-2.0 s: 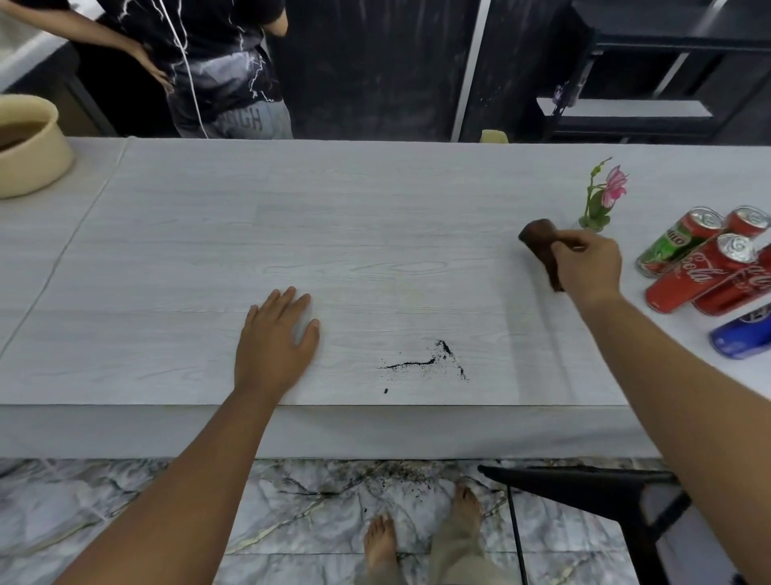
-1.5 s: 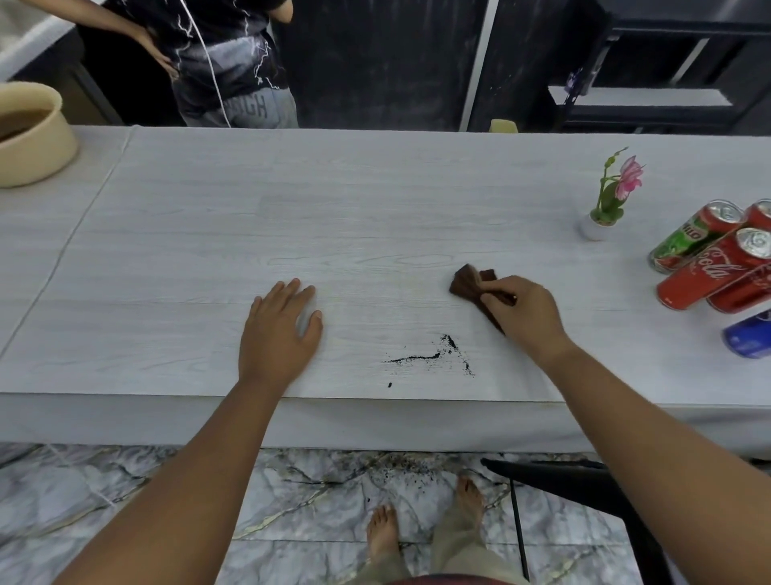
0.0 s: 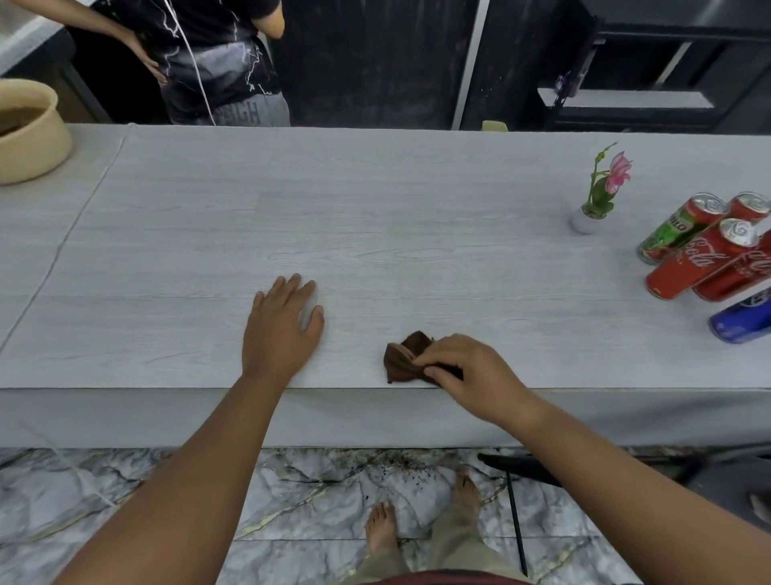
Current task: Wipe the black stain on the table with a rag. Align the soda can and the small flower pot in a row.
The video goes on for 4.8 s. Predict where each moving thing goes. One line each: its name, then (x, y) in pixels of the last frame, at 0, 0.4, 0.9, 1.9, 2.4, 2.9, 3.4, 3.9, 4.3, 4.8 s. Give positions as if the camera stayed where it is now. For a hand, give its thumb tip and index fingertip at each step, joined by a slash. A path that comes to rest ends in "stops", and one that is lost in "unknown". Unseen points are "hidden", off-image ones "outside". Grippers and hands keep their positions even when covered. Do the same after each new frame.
brown rag: (411, 359) (406, 317) (388, 362) (450, 350) (515, 368) outside outside outside stops
blue Pepsi can: (743, 317) (743, 317) (743, 317) (743, 317) (743, 317) (743, 317) (743, 317) (743, 317) (743, 317) (762, 310)
left hand: (315, 307)/(307, 282) (315, 307)/(307, 281) (315, 307)/(307, 282) (419, 359)/(422, 326) (490, 359)/(496, 356) (757, 472)/outside (757, 581)/(762, 581) outside outside (694, 302)/(668, 244)
right hand: (429, 371)/(416, 361) (420, 314)/(409, 303) (406, 372)/(392, 363) (477, 373)/(475, 330) (566, 373)/(562, 362) outside outside outside outside (740, 332)/outside

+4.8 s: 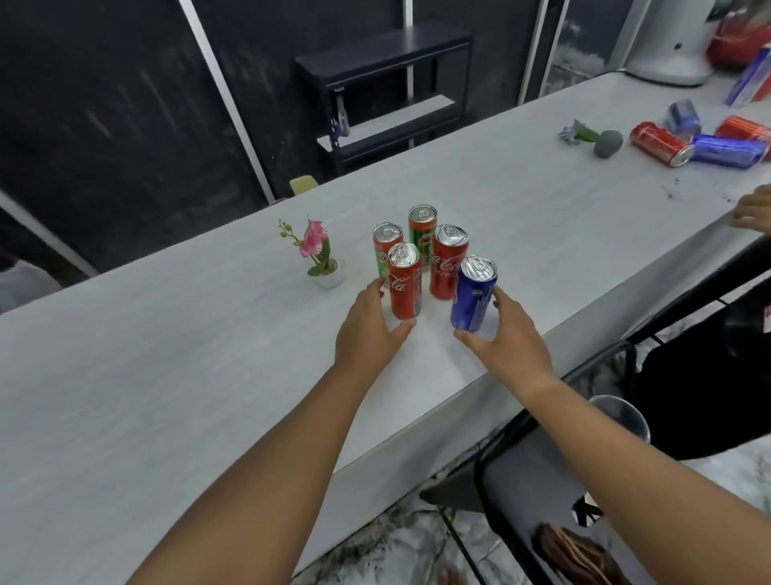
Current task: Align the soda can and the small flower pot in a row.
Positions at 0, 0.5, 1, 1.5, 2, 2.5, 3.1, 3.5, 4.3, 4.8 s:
red Coca-Cola can: (405, 281) (387, 295) (232, 350) (115, 386) (109, 382) stops
blue Pepsi can: (473, 294) (454, 301) (311, 326) (198, 346) (185, 346) stops
red Coca-Cola can: (447, 262) (447, 262) (447, 262) (447, 262) (447, 262) (447, 262) (447, 262) (449, 261) (352, 300) (258, 323)
green Milo can: (385, 247) (385, 247) (385, 247) (385, 247) (385, 247) (385, 247) (385, 247) (387, 253) (303, 323) (164, 409)
left hand: (419, 318)/(379, 276) (405, 319)/(370, 290) (257, 374)/(223, 355) (152, 405)/(107, 389) (140, 404)/(101, 390) (144, 417)/(97, 408) (325, 366)/(307, 340) (397, 285)/(365, 256) (324, 346)/(302, 326) (204, 426)/(168, 407)
right hand: (454, 331)/(488, 292) (437, 335)/(460, 320) (301, 364)/(325, 345) (195, 384)/(220, 354) (183, 384)/(211, 363) (190, 391)/(220, 345) (394, 328)/(415, 303) (422, 292)/(461, 265) (342, 336)/(360, 311) (259, 362)/(273, 335)

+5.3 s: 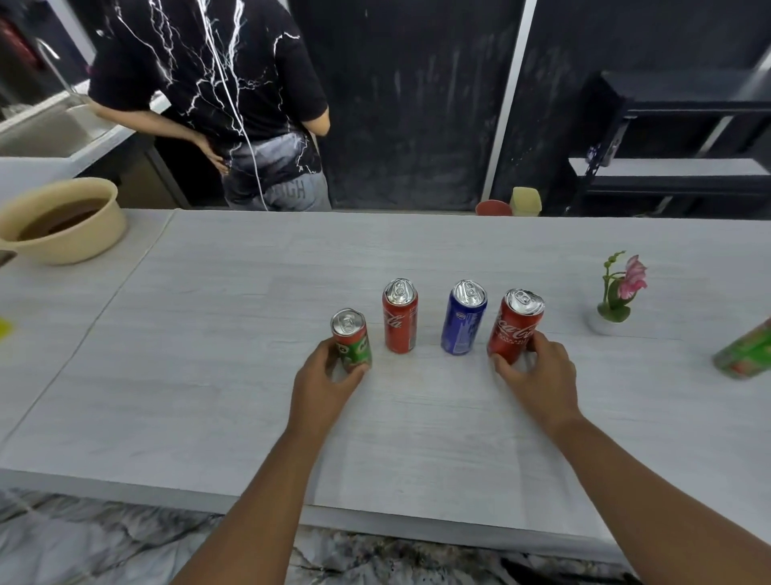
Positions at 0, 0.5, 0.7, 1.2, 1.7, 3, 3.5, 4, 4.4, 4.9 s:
green Milo can: (352, 339) (348, 314) stops
green Milo can: (746, 352) (746, 352) (746, 352) (746, 352) (746, 352) (624, 339) (590, 330) stops
small pot with pink flower: (614, 304) (614, 304) (614, 304) (614, 304) (614, 304) (614, 304) (614, 304) (614, 304) (618, 301) (649, 326)
left hand: (368, 368)/(347, 342) (365, 341)/(344, 319) (365, 342)/(344, 319) (365, 343)/(343, 319) (353, 371)/(319, 341) (507, 446)/(495, 410) stops
right hand: (493, 359)/(518, 343) (491, 357)/(514, 341) (494, 357)/(516, 341) (497, 360)/(518, 345) (513, 374)/(543, 345) (592, 357)/(613, 349) (563, 353)/(582, 341) (610, 375)/(634, 349) (599, 325)/(626, 314) (624, 349)/(638, 345)

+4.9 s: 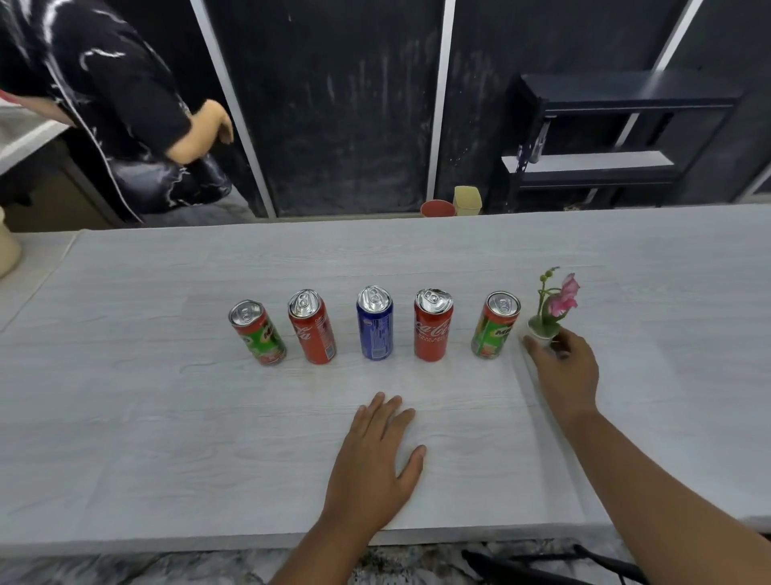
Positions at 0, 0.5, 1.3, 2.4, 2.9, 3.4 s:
small pot with pink flower: (548, 315) (563, 366) (410, 378) (383, 381) (382, 392) (380, 393)
left hand: (419, 446)/(412, 411) (326, 448)/(319, 414) (277, 447)/(272, 416) (276, 445)/(272, 415) (277, 446)/(273, 416) (313, 491)/(295, 440)
right hand: (528, 339)/(543, 333) (535, 381)/(556, 373) (398, 408)/(412, 383) (369, 411)/(396, 397) (368, 423)/(390, 403) (417, 477)/(430, 428)

